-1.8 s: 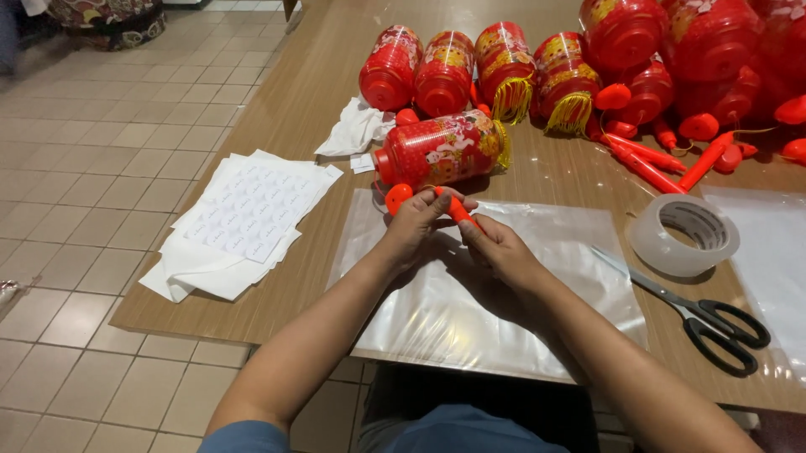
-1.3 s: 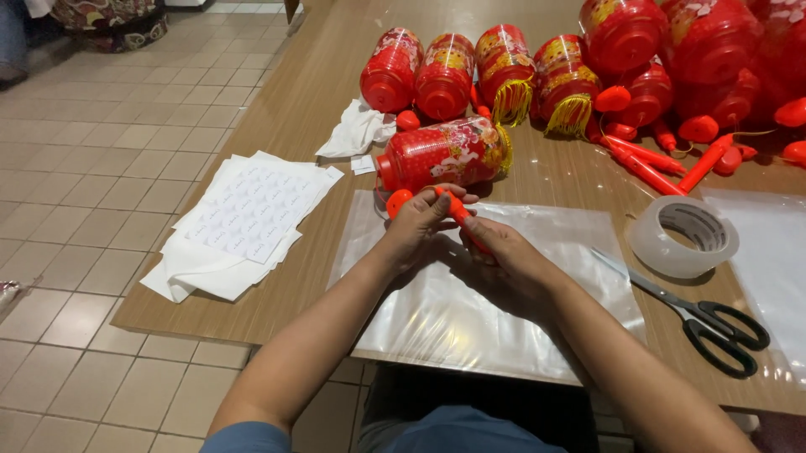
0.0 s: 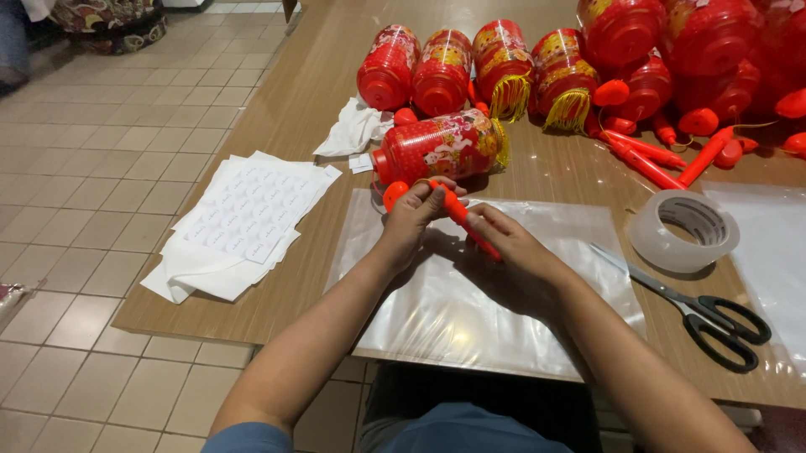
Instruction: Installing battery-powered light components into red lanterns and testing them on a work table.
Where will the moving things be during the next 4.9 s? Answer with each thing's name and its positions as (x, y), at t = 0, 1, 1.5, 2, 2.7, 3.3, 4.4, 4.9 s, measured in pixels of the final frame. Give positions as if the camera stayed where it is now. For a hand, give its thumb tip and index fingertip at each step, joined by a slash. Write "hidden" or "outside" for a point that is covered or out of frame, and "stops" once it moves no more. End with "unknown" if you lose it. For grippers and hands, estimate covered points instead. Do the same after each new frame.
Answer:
right hand: (464, 221)/(452, 224) (462, 234)/(464, 227) (460, 234)/(475, 223) (455, 234)/(461, 222) (457, 235)/(463, 220) (456, 230)/(458, 221) (461, 231)/(467, 213) (463, 229)/(475, 208)

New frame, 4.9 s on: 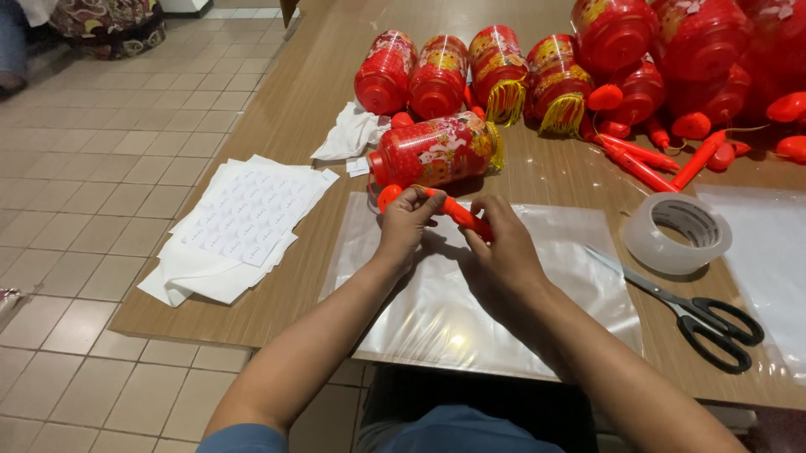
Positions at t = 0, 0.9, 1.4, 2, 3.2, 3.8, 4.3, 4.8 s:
red lantern handle tube: (466, 218) (474, 216) (498, 201) (502, 195) (476, 207) (518, 192) (510, 229) (510, 229)
small red handle cap: (435, 195) (423, 197) (444, 207) stops
blue and white AA battery: hidden hidden hidden (446, 229) (456, 244) (451, 239) (460, 211) (466, 215)
left hand: (444, 191)/(440, 196) (426, 182)/(431, 191) (417, 177)/(423, 201) (425, 186)/(472, 215) (440, 194)/(474, 221) (458, 219)/(472, 222) (464, 219)/(474, 199) (461, 226)/(465, 206)
right hand: (459, 230)/(471, 210) (466, 235)/(471, 214) (496, 217)/(496, 195) (502, 207)/(501, 186) (485, 206)/(469, 205) (522, 210)/(520, 188) (471, 216)/(475, 199) (475, 223)/(482, 217)

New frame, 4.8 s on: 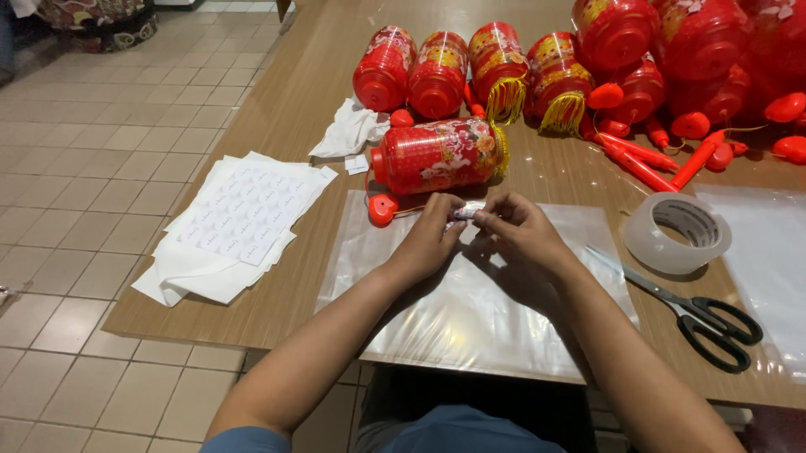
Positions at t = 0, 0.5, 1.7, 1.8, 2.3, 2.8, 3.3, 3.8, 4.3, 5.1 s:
red lantern handle tube: (512, 227) (512, 227) (512, 227) (512, 227) (512, 227) (512, 227) (512, 227) (502, 220) (496, 218) (494, 226)
blue and white AA battery: (467, 213) (561, 166) (552, 186) stops
blue and white AA battery: hidden hidden (464, 219) (485, 203) (581, 181) (570, 183) stops
left hand: (461, 223)/(465, 204) (453, 224)/(456, 219) (476, 230)/(462, 188) (471, 221)/(458, 185) (450, 218)/(455, 196) (446, 227)/(451, 210) (453, 223)/(454, 205) (452, 222)/(460, 204) (458, 220)/(464, 208) (459, 226)/(462, 210)
right hand: (477, 221)/(483, 215) (550, 178)/(564, 164) (474, 239)/(468, 205) (493, 224)/(490, 189) (572, 187)/(587, 174) (561, 191)/(575, 178) (554, 178)/(578, 156) (497, 229)/(493, 208) (492, 230)/(487, 208) (494, 240)/(488, 215)

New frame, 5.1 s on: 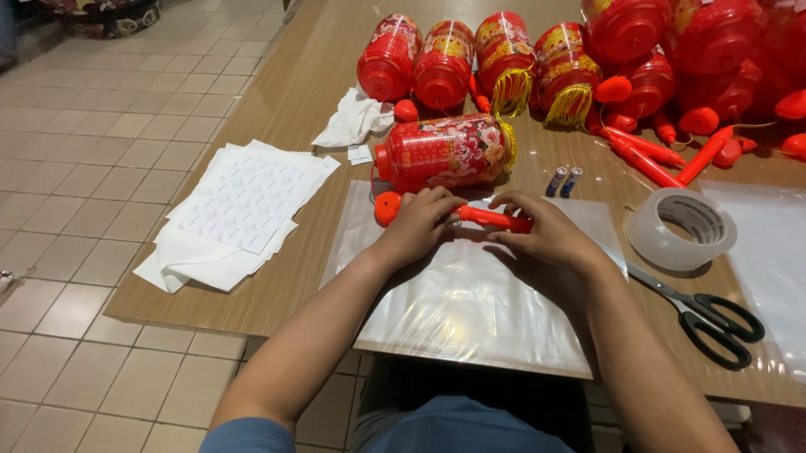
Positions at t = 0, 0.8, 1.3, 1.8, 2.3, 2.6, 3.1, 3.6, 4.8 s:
red lantern with yellow tassel: (445, 151) (445, 151) (445, 151) (445, 151) (445, 151) (445, 151) (445, 151) (445, 151) (454, 137)
red lantern handle tube: (496, 220) (491, 212) (497, 209) (501, 207) (500, 205) (503, 203) (499, 205) (499, 205) (515, 197)
small red handle cap: (462, 211) (458, 205) (456, 202) (457, 201) (456, 199) (457, 197) (460, 201) (458, 200) (480, 227)
left hand: (461, 220)/(464, 205) (457, 213)/(461, 197) (456, 211)/(459, 193) (457, 209)/(460, 192) (456, 208)/(459, 190) (458, 207)/(461, 190) (461, 211)/(462, 193) (460, 208)/(461, 193) (431, 168)/(422, 146)
right hand: (496, 234)/(490, 209) (501, 220)/(498, 217) (499, 223)/(504, 207) (499, 222)/(509, 205) (506, 203)/(511, 217) (503, 208)/(511, 210) (508, 197)/(515, 218) (507, 205)/(509, 207) (531, 174)/(522, 186)

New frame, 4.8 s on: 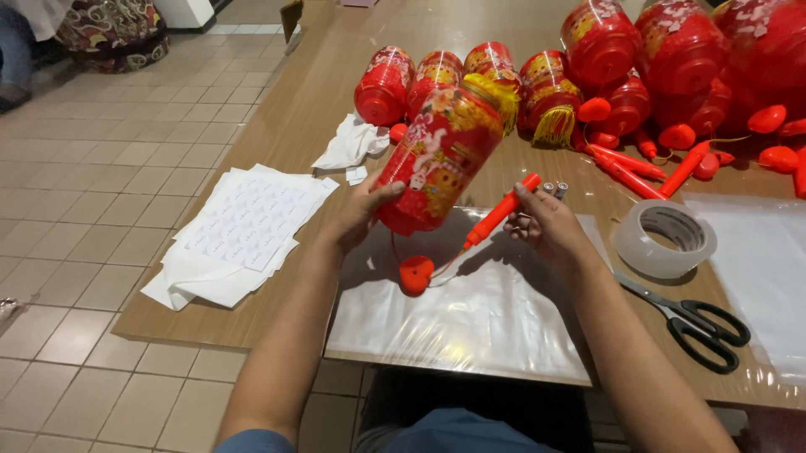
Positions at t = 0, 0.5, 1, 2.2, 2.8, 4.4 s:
red lantern with yellow tassel: (441, 156) (478, 204) (473, 223) (317, 85) (325, 88) (325, 94)
red lantern handle tube: (502, 211) hidden hidden (278, 68) hidden hidden
left hand: (420, 185)/(413, 165) (409, 203)/(455, 216) (405, 209)/(452, 226) (323, 72)/(290, 95) (326, 74)/(294, 96) (496, 200)/(490, 186)
right hand: (516, 189)/(509, 201) (519, 201)/(508, 206) (514, 206)/(505, 203) (490, 288)/(483, 280) (490, 293)/(482, 286) (568, 46)/(641, 19)

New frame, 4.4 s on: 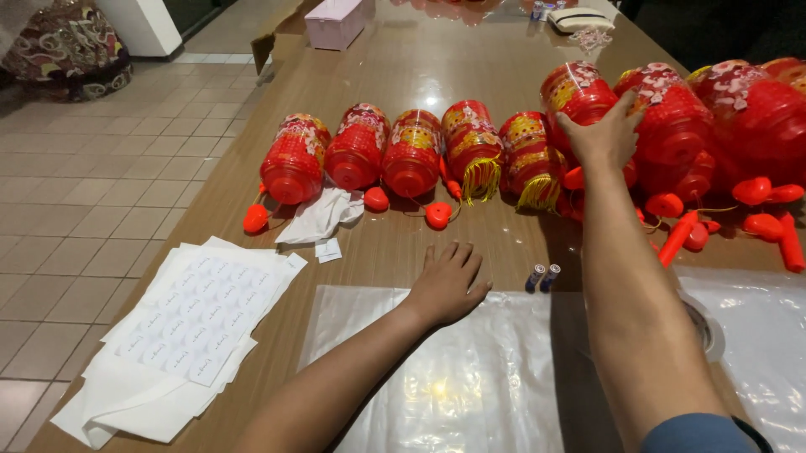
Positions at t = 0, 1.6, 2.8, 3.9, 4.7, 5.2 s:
red lantern with yellow tassel: (582, 103) (605, 158) (422, 270) (429, 265) stops
red lantern handle tube: hidden outside (415, 361) (472, 340) (464, 342) (457, 327)
left hand: (488, 283)/(479, 262) (535, 342)/(528, 273) (421, 282)/(431, 261) (453, 321)/(439, 325) (467, 340)/(456, 341) (439, 300)/(423, 323)
right hand: (556, 116)/(631, 92) (718, 198)/(693, 83) (469, 288)/(491, 262) (471, 367)/(467, 338) (468, 362)/(462, 349) (456, 348)/(456, 329)

